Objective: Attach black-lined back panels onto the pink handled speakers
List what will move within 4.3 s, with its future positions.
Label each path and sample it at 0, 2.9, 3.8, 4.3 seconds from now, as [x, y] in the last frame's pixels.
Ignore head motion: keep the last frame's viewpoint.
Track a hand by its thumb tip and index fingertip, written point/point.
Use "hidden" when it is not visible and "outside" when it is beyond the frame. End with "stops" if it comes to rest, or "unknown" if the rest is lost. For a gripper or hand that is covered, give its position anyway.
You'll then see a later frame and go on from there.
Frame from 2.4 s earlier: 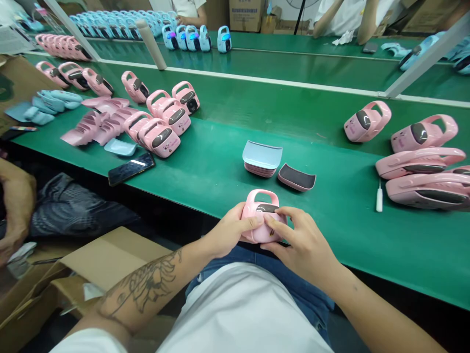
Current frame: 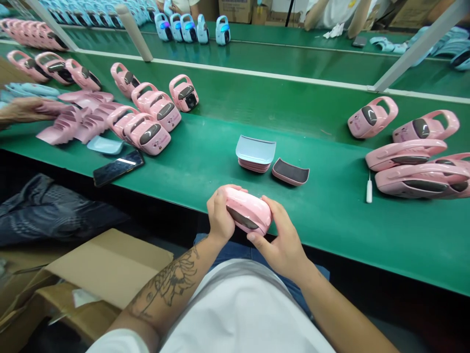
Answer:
pink handled speaker: [246, 209] [337, 113] stops
pink handled speaker: [184, 93] [176, 117] [247, 214] [253, 214]
black-lined pink back panel: [290, 172] [305, 216] hidden hidden
left hand: [220, 187]/[240, 191] [171, 116]/[187, 116] [253, 234]/[245, 195] [264, 230]/[253, 200]
right hand: [248, 231]/[260, 198] [325, 217]/[296, 197] [245, 237]/[262, 197] [245, 245]/[269, 205]

